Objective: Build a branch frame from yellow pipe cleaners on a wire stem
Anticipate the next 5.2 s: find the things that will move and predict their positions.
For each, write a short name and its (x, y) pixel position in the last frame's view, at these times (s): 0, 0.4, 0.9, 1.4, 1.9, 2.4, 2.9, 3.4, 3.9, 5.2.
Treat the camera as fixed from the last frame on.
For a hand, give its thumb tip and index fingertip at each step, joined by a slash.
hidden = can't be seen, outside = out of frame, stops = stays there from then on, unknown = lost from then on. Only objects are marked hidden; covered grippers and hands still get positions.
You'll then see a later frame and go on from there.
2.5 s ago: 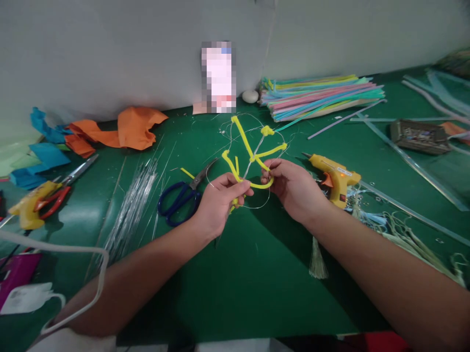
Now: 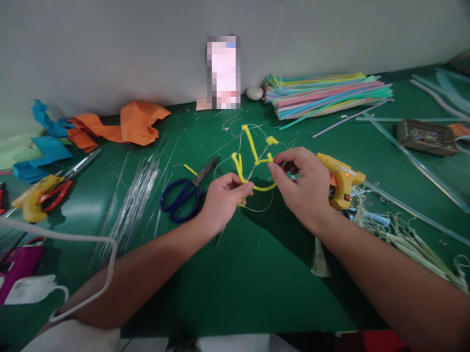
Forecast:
yellow pipe cleaner branch frame on wire stem: (255, 167) (253, 165) (252, 165) (248, 161) (242, 159) (244, 159) (238, 157) (242, 157) (246, 156) (249, 168)
left hand: (256, 184)/(246, 191) (254, 182)/(245, 190) (253, 182)/(246, 188) (249, 179)/(243, 186) (244, 175)/(237, 182) (246, 176)/(239, 183) (241, 172)/(235, 182) (245, 174)/(238, 180) (246, 174)/(240, 182) (206, 151)/(206, 146)
right hand: (273, 165)/(273, 167) (301, 147)/(308, 152) (284, 156)/(290, 150) (274, 158)/(275, 159) (273, 172)/(275, 173) (276, 166)/(279, 167) (279, 154)/(281, 168) (264, 168)/(265, 162) (269, 165)/(273, 166) (265, 167)/(270, 176)

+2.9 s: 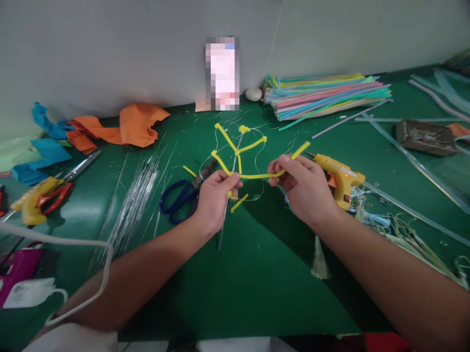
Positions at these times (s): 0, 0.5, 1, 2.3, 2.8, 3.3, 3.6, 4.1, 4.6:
yellow pipe cleaner branch frame on wire stem: (236, 158) (241, 158) (245, 158) (248, 169) (250, 172) (252, 168) (251, 165) (263, 163) (256, 167)
blue-handled scissors: (189, 191) (189, 191) (189, 191) (189, 191) (190, 192) (189, 177) (207, 161) (215, 164) (229, 167)
left hand: (240, 173)/(234, 183) (244, 175)/(237, 182) (245, 176)/(239, 184) (205, 153)/(205, 148) (193, 196)/(177, 198) (190, 186)/(181, 181) (206, 175)/(196, 166) (217, 174)/(213, 164) (233, 179)/(234, 179)
right hand: (278, 155)/(280, 170) (263, 169)/(264, 163) (268, 167)/(272, 167) (264, 169)/(269, 177) (264, 171)/(268, 179) (267, 165)/(270, 170) (267, 168)/(269, 168) (280, 158)/(283, 160) (272, 163)/(274, 163)

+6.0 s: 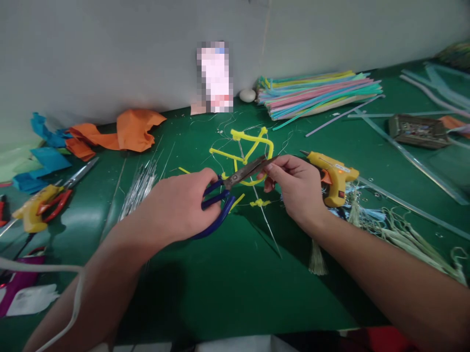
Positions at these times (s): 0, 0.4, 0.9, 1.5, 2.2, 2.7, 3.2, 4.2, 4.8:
blue-handled scissors: (223, 188) (222, 189) (225, 189) (229, 188) (226, 187) (224, 187) (223, 186) (193, 162) (198, 162)
left hand: (220, 198)/(214, 189) (214, 201)/(210, 189) (220, 200)/(216, 188) (230, 198)/(221, 193) (223, 198)/(217, 191) (217, 196)/(212, 190) (220, 196)/(213, 193) (200, 156)/(212, 167) (186, 124)/(230, 170)
right hand: (264, 166)/(267, 172) (266, 166)/(269, 172) (265, 169)/(267, 173) (265, 167)/(266, 170) (264, 169)/(263, 173) (264, 170)/(264, 174) (262, 168)/(264, 174) (267, 160)/(270, 166) (249, 183)/(253, 194)

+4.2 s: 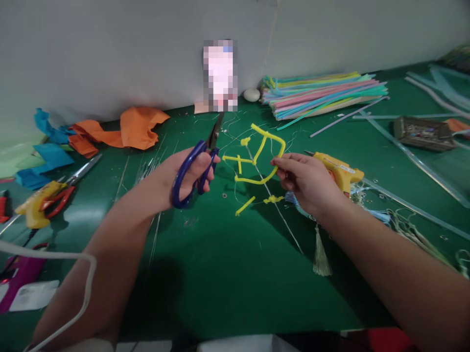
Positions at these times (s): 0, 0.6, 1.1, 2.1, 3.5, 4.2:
yellow pipe cleaner branch frame on wire stem: (257, 168) (254, 164) (254, 163) (252, 166) (249, 169) (248, 169)
blue-handled scissors: (203, 159) (214, 159) (228, 186) (227, 192) (239, 203) (239, 204)
left hand: (208, 153)/(218, 165) (197, 121)/(237, 168) (217, 155)/(244, 200) (231, 204)/(239, 206) (245, 219)/(252, 217) (245, 219)/(252, 218)
right hand: (273, 159)/(276, 165) (254, 182)/(258, 194) (268, 176)/(263, 180) (267, 174)/(264, 179) stops

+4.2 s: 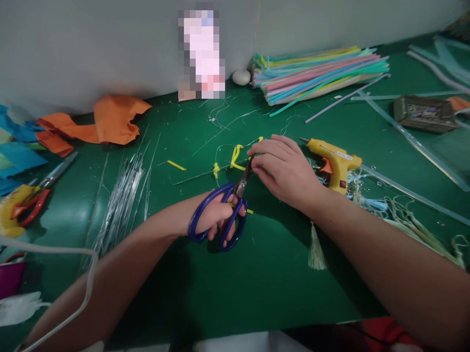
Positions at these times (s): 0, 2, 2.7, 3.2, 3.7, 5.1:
blue-handled scissors: (229, 200) (183, 154) (185, 158) (178, 156) (179, 155) (171, 152)
short curved yellow pipe cleaner offcut: hidden (269, 192) (254, 196) stops
left hand: (236, 216)/(243, 215) (195, 171)/(197, 160) (191, 168)/(178, 164) (184, 160)/(169, 162) (183, 158)/(168, 159) (179, 156)/(163, 156)
right hand: (255, 164)/(252, 171) (251, 191)/(257, 192) (246, 181)/(237, 179) (246, 180)/(238, 179) (245, 182)/(239, 180) (253, 170)/(257, 173)

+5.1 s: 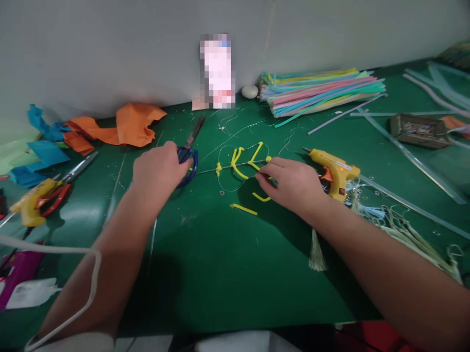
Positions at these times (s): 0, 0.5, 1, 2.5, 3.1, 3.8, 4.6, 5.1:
yellow pipe cleaner branch frame on wire stem: (242, 164) (242, 166) (237, 179) (236, 184) (236, 184) (229, 190) (234, 177) (234, 175)
blue-handled scissors: (187, 154) (179, 156) (179, 162) (182, 164) stops
left hand: (192, 159)/(177, 158) (185, 157)/(172, 154) (182, 164)/(171, 157) (239, 198)/(241, 199) (238, 196)/(243, 196) (203, 167)/(215, 157) (245, 192)/(244, 193) (246, 195)/(248, 196)
right hand: (259, 174)/(262, 178) (261, 178)/(257, 181) (266, 183)/(261, 184) (255, 185)/(249, 190) (255, 185)/(249, 190) (255, 185)/(248, 191) (251, 179)/(247, 183) (252, 180)/(245, 184)

